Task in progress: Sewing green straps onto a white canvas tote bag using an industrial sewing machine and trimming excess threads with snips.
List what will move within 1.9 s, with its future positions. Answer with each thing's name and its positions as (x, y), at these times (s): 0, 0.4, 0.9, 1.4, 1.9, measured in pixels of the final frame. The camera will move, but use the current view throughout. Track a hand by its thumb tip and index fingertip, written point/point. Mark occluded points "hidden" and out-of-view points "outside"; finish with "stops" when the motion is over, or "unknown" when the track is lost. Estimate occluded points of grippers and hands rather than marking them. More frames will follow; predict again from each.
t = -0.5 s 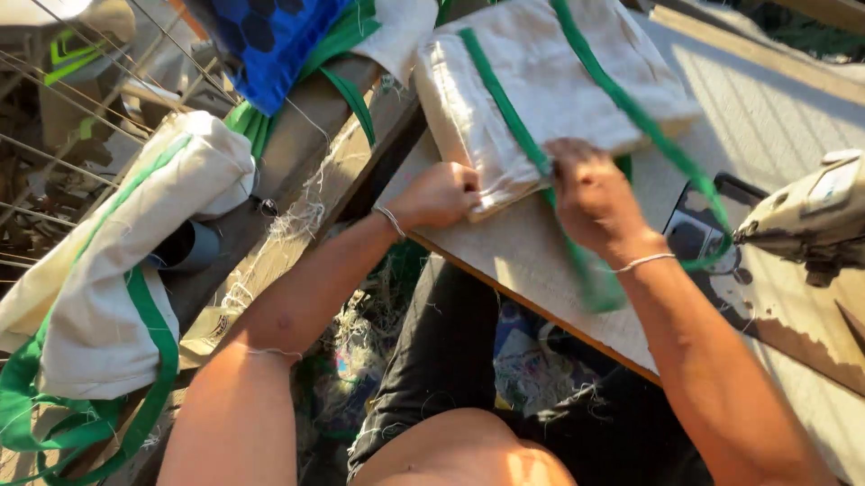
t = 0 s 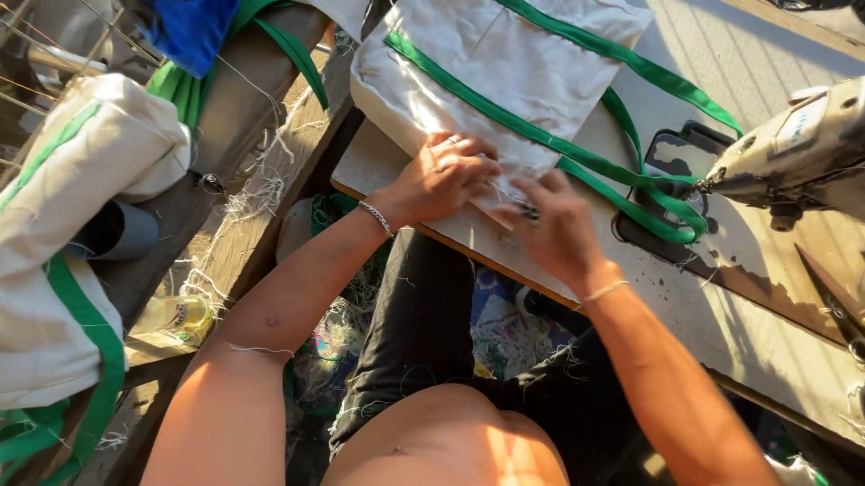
white canvas tote bag with green straps: (493, 92) (483, 115) (510, 130) (518, 125) (517, 123)
small black thread snips: (527, 211) (598, 249) (615, 288) (554, 280) (557, 234)
left hand: (496, 186)/(499, 166) (508, 212)/(512, 201) (542, 233)/(541, 225) (539, 221)/(533, 222) (535, 219)/(526, 222)
right hand: (491, 208)/(504, 182) (567, 240)/(567, 242) (567, 275)/(567, 273) (542, 266)/(545, 251) (552, 242)/(563, 226)

